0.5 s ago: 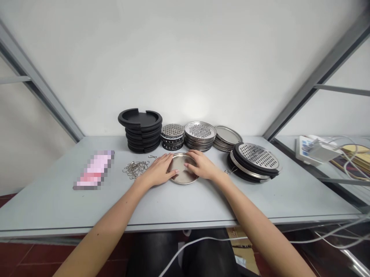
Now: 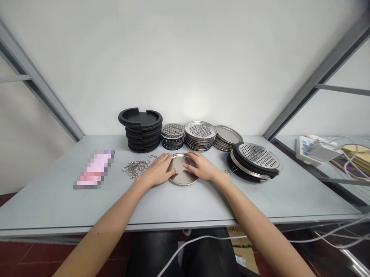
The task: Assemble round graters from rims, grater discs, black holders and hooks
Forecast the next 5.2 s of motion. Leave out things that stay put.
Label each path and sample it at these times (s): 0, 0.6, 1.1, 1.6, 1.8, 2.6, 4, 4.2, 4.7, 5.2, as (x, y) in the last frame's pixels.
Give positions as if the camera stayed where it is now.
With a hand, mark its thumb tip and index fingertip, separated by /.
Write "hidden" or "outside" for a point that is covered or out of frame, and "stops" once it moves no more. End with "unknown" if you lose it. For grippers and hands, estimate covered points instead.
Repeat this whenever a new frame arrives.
perforated steel grater disc: (173, 129) (173, 129) (173, 129) (173, 129) (173, 129) (173, 128) (175, 131) (175, 134) (184, 150) (183, 153)
left hand: (177, 170)/(176, 157) (177, 170)/(176, 158) (175, 154)/(173, 142) (179, 147)/(176, 137) (179, 147)/(176, 136) (177, 146)/(176, 134) (173, 148)/(177, 135) (169, 149)/(176, 138) (176, 155)/(184, 147) (170, 152)/(175, 155)
right hand: (185, 165)/(184, 155) (185, 167)/(184, 155) (185, 165)/(184, 155) (185, 166)/(185, 155) (185, 166)/(185, 156) (186, 167)/(185, 155) (189, 158)/(191, 143) (190, 156)/(193, 140) (192, 151)/(192, 147) (195, 152)/(193, 150)

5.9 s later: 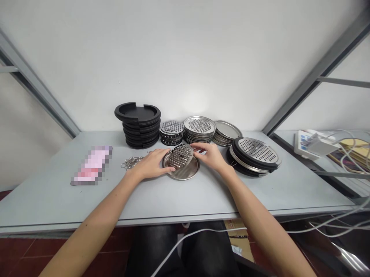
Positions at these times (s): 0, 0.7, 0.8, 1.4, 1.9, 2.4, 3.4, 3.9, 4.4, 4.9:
perforated steel grater disc: (181, 156) (182, 162) (182, 161) (184, 160) (182, 161) (182, 161) (181, 164) (181, 165) stops
left hand: (174, 169)/(173, 150) (175, 177)/(175, 151) (175, 178)/(175, 151) (175, 178)/(175, 151) (176, 177)/(174, 153) (176, 177)/(174, 153) (176, 177)/(174, 154) (176, 178)/(174, 154) (177, 184)/(174, 155) (178, 184)/(176, 155)
right hand: (193, 153)/(189, 147) (195, 151)/(187, 151) (192, 151)/(186, 152) (191, 150)/(188, 148) (189, 152)/(185, 150) (189, 153)/(186, 150) (188, 162)/(187, 155) (190, 159)/(188, 157) (190, 159)/(188, 160) (185, 157)/(183, 154)

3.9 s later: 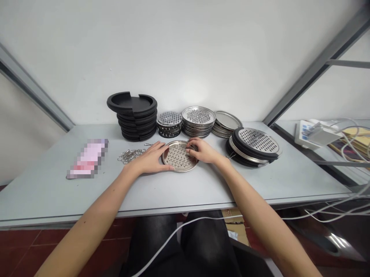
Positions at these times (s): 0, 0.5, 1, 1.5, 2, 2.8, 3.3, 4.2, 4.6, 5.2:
right hand: (188, 151)/(186, 149) (188, 150)/(186, 152) (183, 149)/(181, 146) (183, 149)/(181, 149) (180, 151)/(179, 146) (179, 152)/(177, 147) (179, 153)/(176, 147) (179, 151)/(176, 142) (178, 152)/(176, 146) (179, 151)/(177, 149)

